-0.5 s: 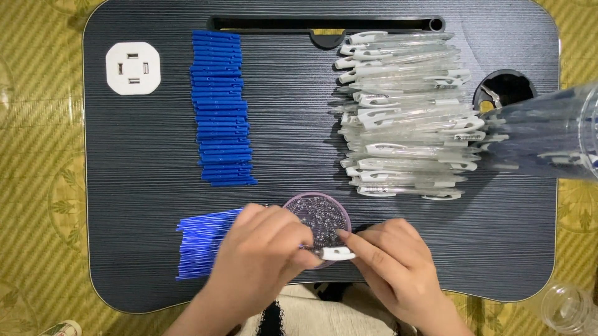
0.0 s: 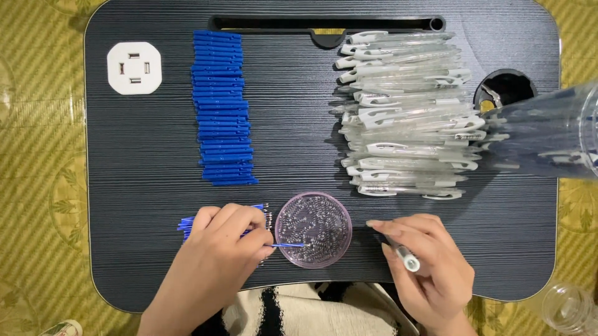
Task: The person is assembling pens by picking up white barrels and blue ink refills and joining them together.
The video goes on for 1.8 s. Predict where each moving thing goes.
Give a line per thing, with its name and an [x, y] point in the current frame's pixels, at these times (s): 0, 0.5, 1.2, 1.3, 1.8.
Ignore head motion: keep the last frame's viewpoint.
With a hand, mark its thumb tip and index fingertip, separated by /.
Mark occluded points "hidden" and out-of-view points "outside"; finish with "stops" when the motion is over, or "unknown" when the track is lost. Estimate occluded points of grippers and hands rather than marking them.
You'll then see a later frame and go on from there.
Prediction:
clear pen barrel with white clip: [399, 251] [411, 255] [340, 252] [354, 252] [406, 257]
thin blue ink refill: [278, 245] [283, 247] [302, 267] [304, 270] [400, 252]
left hand: [268, 253]/[268, 249] [270, 260]/[269, 248] [304, 287]/[307, 258] [308, 315]/[292, 270] [223, 199]/[218, 187]
right hand: [382, 248]/[389, 232] [385, 248]/[391, 236] [351, 245]/[348, 228] [362, 245]/[360, 228] [381, 247]/[392, 231]

